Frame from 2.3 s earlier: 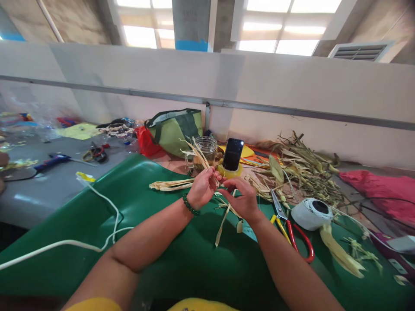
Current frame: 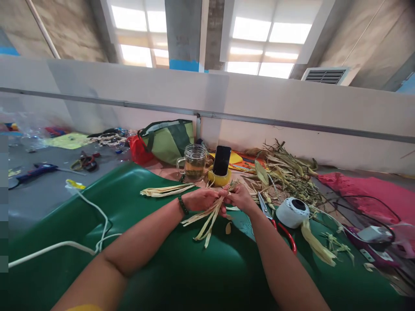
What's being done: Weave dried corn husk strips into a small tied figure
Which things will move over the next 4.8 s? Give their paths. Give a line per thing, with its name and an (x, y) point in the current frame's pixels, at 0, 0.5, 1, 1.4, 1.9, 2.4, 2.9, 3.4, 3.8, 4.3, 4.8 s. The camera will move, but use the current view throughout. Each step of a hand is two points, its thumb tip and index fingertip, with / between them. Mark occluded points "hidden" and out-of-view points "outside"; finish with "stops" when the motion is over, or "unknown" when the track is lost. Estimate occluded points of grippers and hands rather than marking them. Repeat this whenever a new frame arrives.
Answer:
bundle of dried corn husk strips: (215, 207) (205, 210) (204, 210) (207, 209) (212, 209) (209, 206) (205, 193) (206, 194) (206, 194) (206, 191) (212, 204)
length of thin pale thread: (247, 210) (247, 210) (247, 210) (247, 210) (247, 210) (247, 210) (247, 210) (247, 210) (248, 212) (242, 200) (224, 191)
left hand: (221, 197)/(226, 202) (227, 191)/(223, 199) (224, 190)/(223, 200) (227, 192)/(224, 202) (228, 201)/(230, 204) (227, 191)/(222, 199) (217, 182)/(210, 186) (218, 181)/(212, 187) (220, 180)/(215, 187) (219, 179)/(215, 187) (225, 191)/(227, 194)
right hand: (216, 194)/(225, 201) (222, 185)/(225, 193) (222, 186)/(226, 193) (222, 185)/(226, 191) (224, 185)/(229, 192) (226, 186)/(228, 191) (256, 186)/(254, 182) (269, 222)/(270, 225) (251, 207)/(252, 208) (246, 201)/(245, 206) (226, 192)/(231, 202)

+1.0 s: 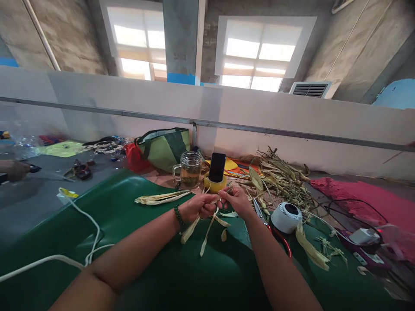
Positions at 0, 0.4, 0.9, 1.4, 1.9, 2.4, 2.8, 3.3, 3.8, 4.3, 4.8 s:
bundle of dried corn husk strips: (200, 217) (202, 216) (207, 216) (204, 212) (200, 200) (201, 200) (201, 200) (201, 198) (206, 210) (197, 211) (193, 202)
length of thin pale thread: (243, 218) (243, 218) (243, 218) (243, 218) (243, 218) (243, 218) (243, 218) (235, 205) (217, 196) (241, 177) (238, 180)
left hand: (219, 196)/(218, 206) (222, 198)/(219, 208) (223, 207)/(225, 210) (222, 197)/(217, 205) (212, 189)/(205, 192) (213, 187)/(207, 193) (214, 187)/(209, 193) (213, 185)/(210, 193) (220, 196)/(221, 200) (209, 188)/(205, 192) (215, 183)/(207, 191)
right hand: (217, 192)/(221, 199) (217, 191)/(221, 198) (219, 192)/(224, 198) (220, 192)/(223, 197) (249, 191)/(247, 188) (264, 228)/(265, 231) (247, 213)/(247, 215) (239, 206)/(239, 212) (219, 197)/(224, 207) (284, 159)/(279, 162) (258, 184)/(255, 189)

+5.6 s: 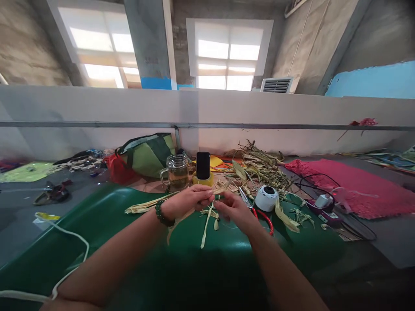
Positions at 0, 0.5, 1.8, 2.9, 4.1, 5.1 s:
bundle of dried corn husk strips: (188, 209) (191, 211) (188, 220) (184, 221) (181, 211) (187, 207)
length of thin pale thread: (214, 202) (221, 200) (214, 210) (213, 210) (222, 205) (203, 206)
left hand: (219, 192)/(210, 202) (222, 197)/(217, 209) (216, 200)/(209, 210) (212, 210)/(206, 219) (191, 212)/(188, 222) (201, 198)/(196, 209)
right hand: (215, 200)/(212, 196) (221, 200)/(220, 204) (216, 212)/(217, 213) (217, 217)/(219, 226) (250, 192)/(245, 184) (209, 205)/(207, 201)

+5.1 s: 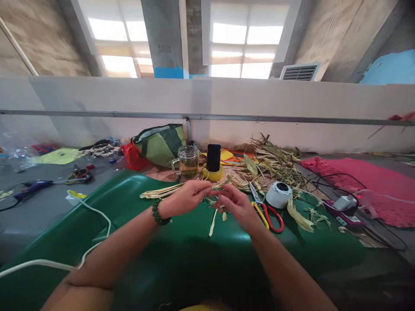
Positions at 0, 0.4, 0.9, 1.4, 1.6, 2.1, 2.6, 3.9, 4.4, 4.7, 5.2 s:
bundle of dried corn husk strips: (198, 196) (193, 210) (196, 196) (200, 221) (184, 206) (188, 197) (198, 222) (222, 239) (219, 241) (218, 241) (222, 238)
length of thin pale thread: (214, 196) (214, 197) (212, 201) (223, 212) (214, 205) (215, 200) (223, 205) (227, 217) (229, 223) (223, 230) (231, 233)
left hand: (213, 188)/(207, 199) (214, 186)/(210, 199) (212, 196)/(209, 204) (212, 211)/(212, 220) (209, 205)/(208, 211) (213, 204)/(211, 212) (220, 206)/(215, 214) (223, 206)/(223, 215) (225, 217)/(222, 216) (221, 215)/(221, 217) (222, 213)/(219, 213)
right hand: (220, 195)/(217, 192) (215, 195)/(215, 200) (220, 206)/(219, 213) (221, 204)/(221, 213) (219, 208)/(219, 217) (220, 208)/(223, 218) (221, 204)/(223, 213) (220, 211)/(224, 219) (223, 212)/(226, 222) (225, 226)/(222, 237) (225, 212)/(225, 217)

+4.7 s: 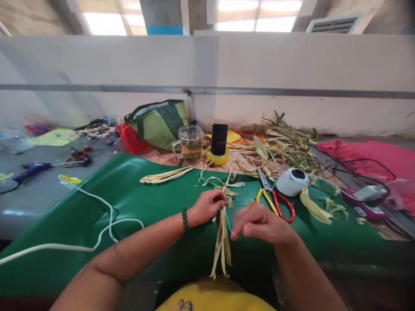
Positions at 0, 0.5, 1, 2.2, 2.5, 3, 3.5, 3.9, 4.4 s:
bundle of dried corn husk strips: (222, 230) (227, 227) (218, 236) (208, 232) (210, 225) (216, 225) (228, 236) (225, 237) (221, 236)
length of thin pale thread: (228, 221) (236, 222) (234, 224) (232, 223) (231, 218) (230, 210) (234, 205) (234, 211) (234, 211)
left hand: (226, 203)/(225, 205) (227, 202)/(224, 202) (220, 204)/(224, 209) (223, 199)/(227, 199) (221, 199)/(221, 203) (224, 199)/(217, 205) (234, 214)/(230, 222) (232, 210)/(225, 223) (231, 209)/(224, 220)
right hand: (232, 220)/(228, 230) (230, 201)/(230, 205) (228, 200)/(219, 197) (225, 198)/(225, 201) (233, 195)/(232, 199) (233, 196)/(232, 201) (238, 197)/(240, 205) stops

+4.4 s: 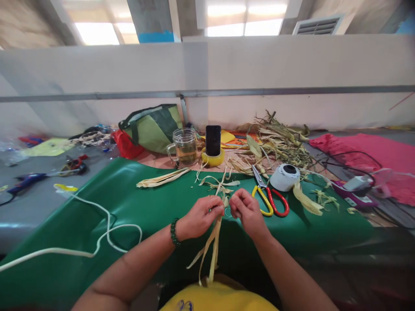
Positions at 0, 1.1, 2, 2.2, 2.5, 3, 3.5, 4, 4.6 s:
bundle of dried corn husk strips: (216, 233) (225, 231) (231, 232) (224, 230) (223, 229) (230, 238) (227, 242) (228, 238) (222, 237)
length of thin pale thread: (228, 209) (232, 204) (232, 204) (233, 204) (235, 203) (238, 204) (227, 210) stops
left hand: (225, 207)/(219, 218) (224, 200)/(221, 204) (223, 204)/(222, 203) (223, 206)/(223, 206) (219, 207)/(223, 202) (221, 208)/(221, 214) (223, 210)/(222, 216) (224, 212)/(227, 212) (222, 210)/(226, 211)
right hand: (230, 197)/(234, 205) (238, 197)/(239, 205) (239, 196)/(241, 203) (240, 194)/(242, 200) (244, 197)/(245, 202) (253, 193)/(254, 193) (223, 212)/(223, 211) (228, 203)/(233, 212) (227, 210)/(232, 217)

